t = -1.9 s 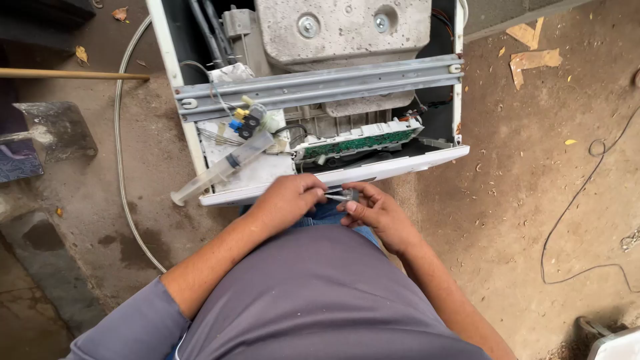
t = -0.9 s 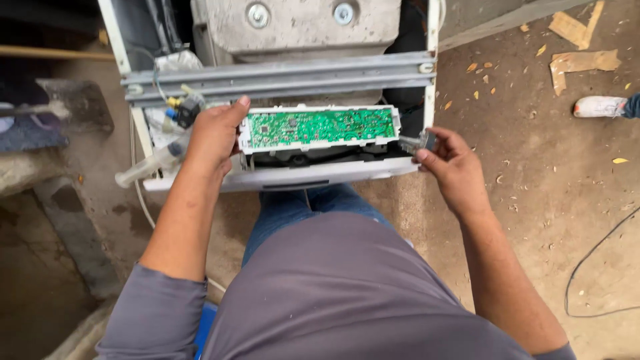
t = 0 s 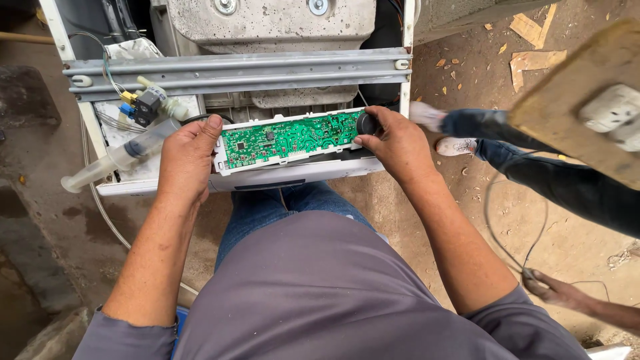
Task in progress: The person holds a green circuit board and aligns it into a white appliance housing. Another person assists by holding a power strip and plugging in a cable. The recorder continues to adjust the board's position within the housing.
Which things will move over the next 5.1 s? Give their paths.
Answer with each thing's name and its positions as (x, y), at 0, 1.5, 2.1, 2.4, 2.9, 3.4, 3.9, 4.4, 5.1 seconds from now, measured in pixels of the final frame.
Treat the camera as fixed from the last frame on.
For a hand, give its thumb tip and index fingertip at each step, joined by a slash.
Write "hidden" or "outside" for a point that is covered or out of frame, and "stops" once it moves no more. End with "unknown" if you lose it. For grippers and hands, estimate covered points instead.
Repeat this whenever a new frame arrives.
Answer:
green circuit board in white plastic frame: (292, 140) (303, 149) stops
round grey selector knob with shaft: (367, 124) (373, 128) (371, 135) (368, 138) (367, 138) (368, 137) (366, 136) (370, 133) (379, 135)
left hand: (214, 117)/(220, 134) (233, 129)/(237, 143) (236, 135)/(241, 146) (237, 135)/(242, 147) (236, 135)/(241, 147) (237, 136)/(242, 148) (235, 135)/(240, 148) (234, 135)/(240, 148) (225, 136)/(234, 148)
right hand: (359, 142)/(367, 110) (354, 122)/(383, 143) (361, 147)/(380, 128) (367, 154)/(367, 126) (364, 151)/(366, 119) (366, 124)/(366, 121) (362, 151)/(364, 114) (356, 141)/(376, 137) (367, 150)/(382, 123)

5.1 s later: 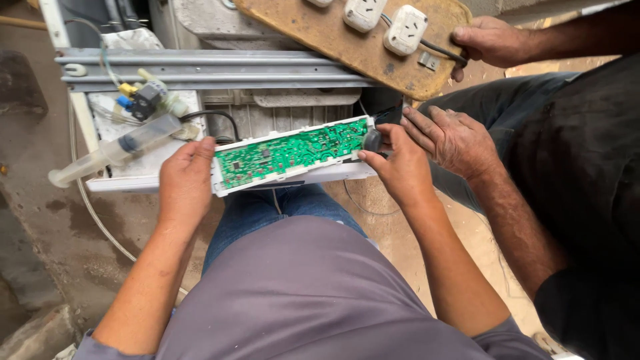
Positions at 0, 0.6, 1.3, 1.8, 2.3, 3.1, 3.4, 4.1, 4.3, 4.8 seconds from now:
green circuit board in white plastic frame: (293, 155) (295, 153) (291, 153) (292, 155) (292, 155) (289, 142) (282, 137) (290, 149) (288, 150) (293, 157)
round grey selector knob with shaft: (373, 141) (369, 137) (364, 133) (360, 127) (358, 130) (356, 137) (348, 137) (353, 138) (351, 139) (351, 149)
left hand: (210, 139)/(219, 150) (207, 139)/(220, 151) (210, 142)/(220, 151) (216, 148)/(225, 157) (218, 149)/(227, 156) (197, 115)/(216, 128) (234, 164)/(236, 167) (217, 169)/(219, 148) (213, 168)/(220, 157) (215, 159)/(220, 156)
right hand: (360, 156)/(377, 128) (359, 153)/(373, 124) (352, 146)/(374, 131) (344, 130)/(371, 138) (348, 144)/(360, 118) (281, 173)/(263, 112) (276, 171)/(258, 110) (290, 176)/(257, 124) (287, 178)/(256, 125) (263, 192)/(252, 128)

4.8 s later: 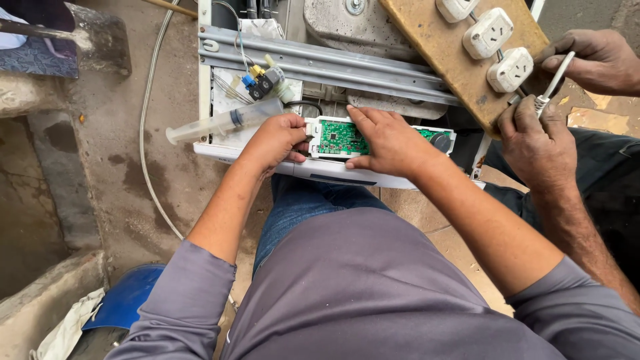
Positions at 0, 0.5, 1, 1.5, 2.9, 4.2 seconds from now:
green circuit board in white plastic frame: (380, 142) (382, 145) (385, 143) (386, 145) (382, 128) (387, 114)
round grey selector knob with shaft: (441, 142) (443, 147) (447, 143) (449, 142) hidden (441, 128)
left hand: (308, 132)/(310, 132) (310, 142)/(314, 132) (313, 129)/(315, 127) (316, 137)/(317, 135) (326, 133)/(333, 114) (341, 109)/(331, 112)
right hand: (346, 169)/(348, 109) (331, 168)/(332, 109) (338, 167)/(332, 111) (339, 168)/(331, 113) (444, 124)/(451, 116) (438, 115)/(451, 121)

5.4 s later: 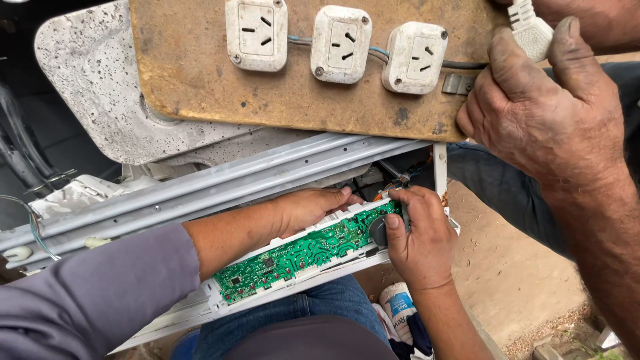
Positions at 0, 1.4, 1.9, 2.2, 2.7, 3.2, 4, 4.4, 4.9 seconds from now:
round grey selector knob with shaft: (381, 231) (373, 231) (373, 230) (378, 229) (387, 225) (393, 224) (393, 221) (391, 218) (391, 215)
left hand: (349, 189)/(357, 199) (381, 204)/(391, 202) (378, 207)/(382, 213) (375, 198)/(377, 210) (372, 217)/(379, 217) (372, 214)/(385, 210) (379, 210)/(383, 216) (374, 195)/(381, 205) (383, 200)/(379, 207)
right hand: (388, 215)/(389, 192) (377, 206)/(387, 191) (377, 206)/(388, 190) (384, 205)/(390, 192) (362, 224)/(393, 186) (377, 221)/(395, 190) (377, 218)/(396, 185) (374, 214)/(393, 183) (376, 210)/(392, 182)

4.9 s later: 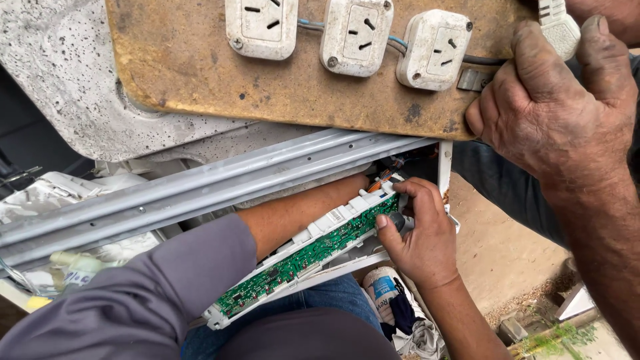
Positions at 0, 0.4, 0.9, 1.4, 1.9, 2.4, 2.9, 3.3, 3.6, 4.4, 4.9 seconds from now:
green circuit board in white plastic frame: (308, 251) (309, 253) (308, 252) (306, 247) (306, 247) (306, 244) (309, 231) (307, 235) (316, 218) (294, 201) (291, 196)
round grey selector knob with shaft: (395, 222) (394, 224) (396, 219) (393, 215) (394, 213) (397, 210) (394, 200) (392, 198) (392, 197) (372, 189) (375, 183)
left hand: (378, 196)/(374, 203) (383, 190)/(372, 202) (377, 192)/(379, 193) (368, 191)/(371, 189) (364, 183)/(368, 184) (358, 189)/(361, 187) (329, 193)/(328, 202) (259, 251)/(261, 219) outside (217, 270)/(201, 247) (218, 294)/(194, 269)
right hand: (379, 216)/(397, 187) (379, 219)/(396, 189) (380, 216)/(398, 184) (379, 211)/(396, 181) (380, 209)/(398, 177) (379, 207)/(400, 171) (379, 199)/(398, 166) (378, 203)/(397, 172) (382, 199)/(401, 163) (358, 211)/(384, 159) (361, 203)/(386, 166)

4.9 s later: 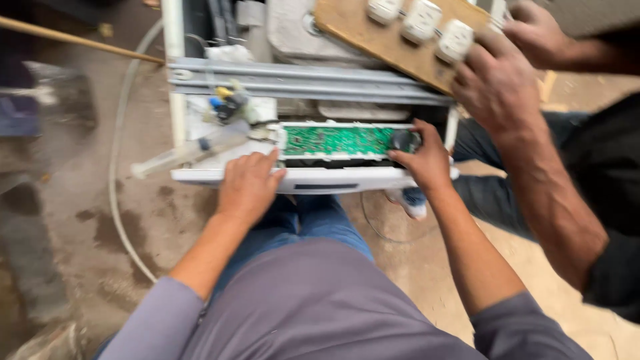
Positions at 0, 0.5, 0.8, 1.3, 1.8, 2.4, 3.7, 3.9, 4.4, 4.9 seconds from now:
green circuit board in white plastic frame: (345, 141) (348, 137) (349, 130) (345, 125) (344, 122) (342, 119) (341, 122) stops
round grey selector knob with shaft: (403, 141) (404, 135) (403, 128) (404, 123) (399, 123) (400, 117) (400, 119) (397, 118) (397, 121) (398, 125)
left hand: (285, 173)/(276, 153) (287, 173)/(277, 149) (290, 174)/(281, 146) (289, 172)/(276, 141) (286, 170)/(269, 139) (284, 163)/(270, 135) (304, 170)/(292, 142) (310, 173)/(294, 143) (332, 163)/(303, 137) (336, 159)/(307, 138)
right hand: (391, 154)/(412, 131) (392, 150)/(409, 125) (393, 140)/(413, 116) (392, 137)/(411, 113) (388, 136)/(407, 114) (389, 133)/(408, 111) (386, 135)/(407, 111) (387, 133)/(406, 110) (387, 134)/(405, 111) (386, 139)/(406, 117)

